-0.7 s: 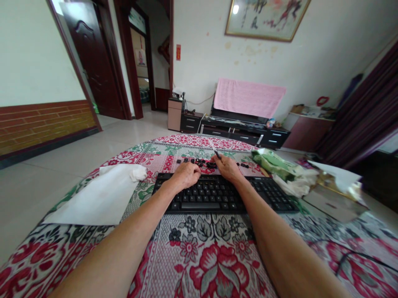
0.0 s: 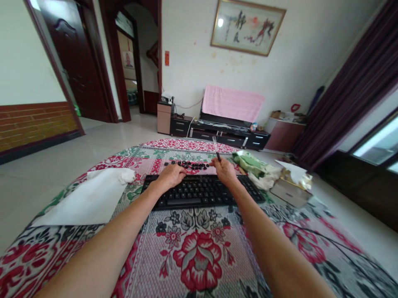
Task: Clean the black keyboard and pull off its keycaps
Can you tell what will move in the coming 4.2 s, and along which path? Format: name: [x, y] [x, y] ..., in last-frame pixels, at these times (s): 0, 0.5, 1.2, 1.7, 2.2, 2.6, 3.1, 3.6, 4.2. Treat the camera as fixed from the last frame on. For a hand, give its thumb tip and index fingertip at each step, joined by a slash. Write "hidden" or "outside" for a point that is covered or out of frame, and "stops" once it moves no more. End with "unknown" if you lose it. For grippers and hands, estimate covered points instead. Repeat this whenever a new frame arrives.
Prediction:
small black-handled prying tool: [218, 156] [232, 169] [235, 175] [231, 174] [211, 164] [206, 169] [205, 170] [212, 163] [217, 161]
left hand: [185, 174]/[187, 176] [198, 186]/[189, 175] [197, 210]/[193, 172] [196, 204]/[194, 172] [202, 200]/[195, 173] stops
right hand: [215, 160]/[211, 163] [229, 171]/[221, 172] [226, 174]/[223, 174] [225, 176]/[221, 174] [205, 168]/[203, 170] [203, 173]/[200, 175] [202, 174]/[199, 176] [206, 166]/[204, 170] [214, 163]/[213, 164]

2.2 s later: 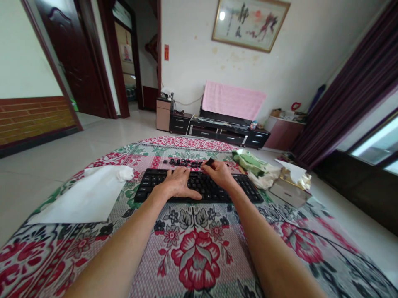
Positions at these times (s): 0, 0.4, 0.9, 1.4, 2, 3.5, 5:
small black-handled prying tool: [210, 162] [205, 167] [204, 168] [210, 161] [216, 159] [210, 164] [217, 157]
right hand: [204, 166]/[202, 168] [202, 171]/[199, 173] [201, 172]/[198, 174] [205, 164]/[202, 167] [213, 161]/[212, 162] [207, 171]/[205, 173] [215, 159]/[213, 160]

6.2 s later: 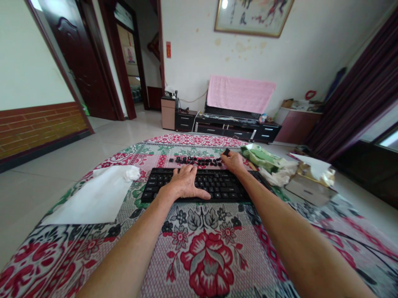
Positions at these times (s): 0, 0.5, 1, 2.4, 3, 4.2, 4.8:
small black-handled prying tool: [226, 152] [231, 151] [222, 162] [236, 154] [232, 157] [226, 156] [231, 152]
right hand: [223, 155]/[221, 155] [227, 153]/[225, 155] [219, 168]/[218, 171] [228, 157]/[227, 158] [229, 161]/[228, 164] [224, 159]/[229, 161] [229, 154]/[231, 158]

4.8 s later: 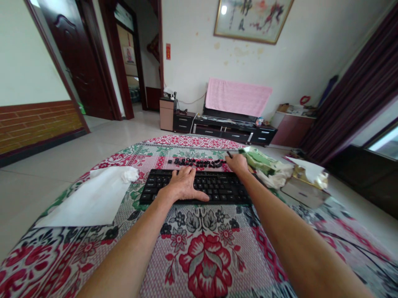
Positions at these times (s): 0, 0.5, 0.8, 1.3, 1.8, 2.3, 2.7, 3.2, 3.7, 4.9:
small black-handled prying tool: [229, 155] [236, 158] [231, 164] [229, 164] [228, 164] [232, 163] [230, 167] stops
right hand: [227, 156]/[229, 160] [230, 160]/[226, 162] [224, 167]/[223, 171] [224, 167]/[224, 172] [224, 166]/[223, 169] [225, 167]/[227, 175] [222, 172]/[227, 177] [219, 169]/[227, 177] [225, 171]/[224, 171] [224, 172]/[224, 173]

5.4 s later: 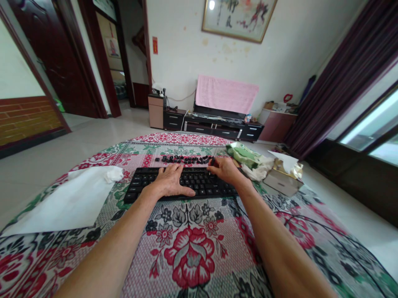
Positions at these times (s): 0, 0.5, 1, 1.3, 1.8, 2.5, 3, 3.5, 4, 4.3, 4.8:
small black-handled prying tool: [215, 162] [223, 155] [222, 152] [221, 154] [224, 152] [224, 159] [222, 163] [221, 163] [225, 162] [233, 155] [227, 152]
right hand: [209, 168]/[209, 168] [215, 160]/[215, 162] [219, 156]/[217, 155] [218, 156]/[216, 156] [218, 154]/[218, 154] [218, 164]/[217, 166] [217, 169]/[217, 170] [217, 171]/[216, 172] [220, 167]/[219, 168] [225, 158]/[225, 157] [222, 156]/[221, 155]

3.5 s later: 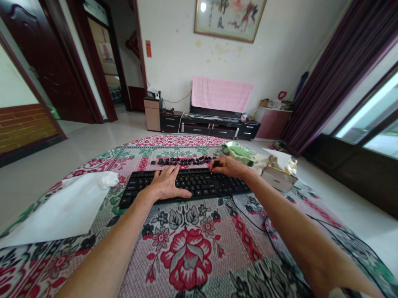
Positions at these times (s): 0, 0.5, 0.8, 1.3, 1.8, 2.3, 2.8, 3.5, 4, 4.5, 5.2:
small black-handled prying tool: [216, 164] [220, 162] [228, 155] [223, 152] [223, 153] [224, 153] [234, 153] [222, 163] [223, 162] [229, 155] [230, 154]
right hand: [213, 172]/[212, 173] [215, 168]/[215, 169] [220, 159]/[221, 158] [218, 156]/[217, 156] [219, 156]/[217, 155] [219, 154]/[218, 153] [226, 158]/[226, 158] [218, 171]/[217, 171] [219, 169]/[218, 170] [221, 162]/[222, 161] [224, 160]/[222, 159]

